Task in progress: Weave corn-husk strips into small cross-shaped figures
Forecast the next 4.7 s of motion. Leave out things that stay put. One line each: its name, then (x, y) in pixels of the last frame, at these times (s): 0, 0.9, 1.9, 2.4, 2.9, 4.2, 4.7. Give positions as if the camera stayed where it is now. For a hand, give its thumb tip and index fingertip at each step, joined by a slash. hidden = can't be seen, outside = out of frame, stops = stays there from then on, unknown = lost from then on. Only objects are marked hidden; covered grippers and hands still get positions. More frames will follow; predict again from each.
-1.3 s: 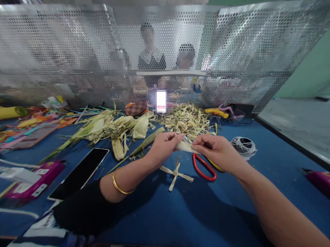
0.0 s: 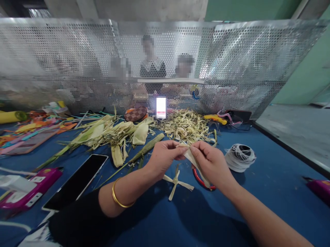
pale corn-husk strip: (194, 161) (198, 170) (228, 144) (199, 157) (183, 175) (183, 162) (185, 165)
left hand: (190, 148)/(186, 150) (193, 153)/(189, 159) (174, 125)/(169, 120) (209, 153)/(198, 155) (195, 156)/(189, 163) (186, 154)/(184, 160) (192, 159)/(190, 164)
right hand: (191, 148)/(191, 155) (189, 148)/(191, 152) (234, 124)/(234, 127) (198, 142)/(202, 145) (191, 150)/(196, 153) (190, 152)/(194, 151) (194, 149)/(198, 152)

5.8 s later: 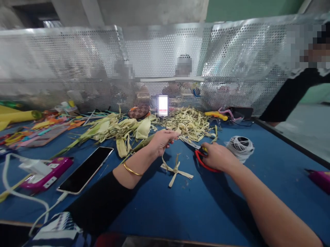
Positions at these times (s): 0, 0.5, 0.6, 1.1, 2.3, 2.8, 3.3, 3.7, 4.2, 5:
pale corn-husk strip: (164, 153) (162, 151) (162, 150) (165, 150) (177, 141) (192, 139) (190, 137) (191, 139) (174, 136) (170, 129)
scissors with red and yellow handles: (202, 152) (204, 144) (201, 147) (197, 152) (203, 156) (203, 156) (203, 156) (203, 156) (202, 154) (202, 147)
left hand: (181, 135)/(178, 137) (174, 132)/(172, 134) (174, 131)/(172, 135) (178, 135)/(177, 138) (181, 124)/(179, 119) (191, 136)/(189, 135) (184, 131)/(184, 136) (189, 138)/(190, 135) (178, 138)/(178, 139) (170, 131)/(169, 133)
right hand: (204, 157)/(203, 150) (196, 151)/(197, 140) (193, 154)/(195, 143) (189, 154)/(190, 145) (196, 141)/(195, 142) (191, 139)/(193, 147) (199, 141)/(201, 144) (198, 142)/(200, 147) (208, 156)/(204, 149) (192, 152)/(194, 148)

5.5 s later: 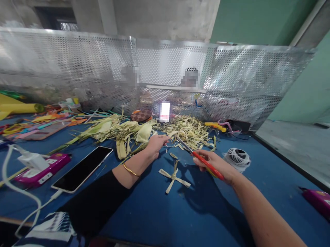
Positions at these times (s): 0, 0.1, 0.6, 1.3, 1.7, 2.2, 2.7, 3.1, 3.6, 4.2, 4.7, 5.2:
pale corn-husk strip: (171, 136) (172, 138) (176, 142) (186, 146) (178, 146) (174, 140) (177, 142) (180, 140) (183, 141) (181, 141) (178, 140) (179, 143)
scissors with red and yellow handles: (199, 157) (200, 157) (203, 157) (200, 174) stops
left hand: (172, 138)/(170, 141) (173, 139)/(172, 142) (176, 142)/(175, 146) (183, 147)/(183, 151) (172, 137)/(171, 138) (180, 144)/(177, 149) (182, 149)/(179, 151) (183, 149)/(181, 151) (183, 149)/(185, 152) (183, 148)/(183, 151) (183, 148)/(180, 151) (182, 151)/(180, 153)
right hand: (191, 159)/(191, 158) (190, 159)/(192, 158) (191, 157)/(194, 159) (191, 148)/(190, 144) (186, 151)/(187, 156) (182, 151)/(182, 150) (185, 153)/(178, 156) (184, 151)/(183, 152) (186, 150)/(188, 147) (181, 151)/(186, 158) (185, 153)/(182, 154) (184, 153)/(181, 156)

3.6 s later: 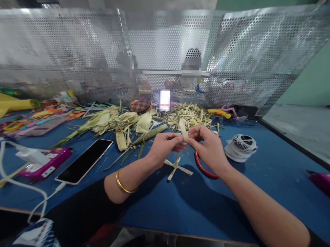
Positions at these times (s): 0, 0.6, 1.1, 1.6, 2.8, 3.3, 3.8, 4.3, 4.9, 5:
right hand: (187, 139)/(190, 136) (182, 141)/(187, 147) (185, 142)/(183, 144) (185, 142)/(182, 145) (187, 140)/(192, 139) (185, 142)/(190, 138) (188, 139)/(190, 141) (189, 139)/(185, 143) (189, 138)/(188, 141) (188, 138)/(189, 138)

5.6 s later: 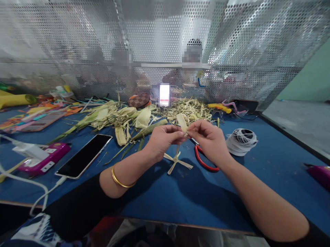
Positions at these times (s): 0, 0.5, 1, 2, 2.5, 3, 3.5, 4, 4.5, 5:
pale corn-husk strip: (182, 123) (180, 124) (182, 124) (181, 124) (183, 127) (179, 126) (182, 128) (184, 131) (181, 127) (183, 131)

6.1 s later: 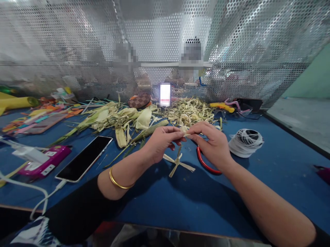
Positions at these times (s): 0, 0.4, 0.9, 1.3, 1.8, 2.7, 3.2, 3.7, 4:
pale corn-husk strip: (185, 132) (186, 132) (189, 134) (188, 134) (188, 133) (189, 134) (189, 135) (196, 132) (188, 117)
scissors with red and yellow handles: (206, 158) (206, 158) (206, 158) (206, 158) (206, 158) (206, 158) (206, 158) (206, 158) (208, 149)
left hand: (188, 134)/(184, 138) (187, 134)/(187, 134) (191, 137)/(190, 138) (187, 135)/(188, 136) (188, 134)/(186, 135) (190, 136)/(189, 137) (190, 135)/(188, 138) (204, 138)/(196, 143) (197, 124)/(190, 131)
right hand: (190, 134)/(188, 137) (188, 134)/(190, 136) (188, 136)/(189, 135) (190, 132)/(194, 136) (189, 132)/(195, 139) (190, 133)/(192, 133) (190, 132)/(191, 136) (197, 132)/(199, 139) (208, 152)/(209, 152)

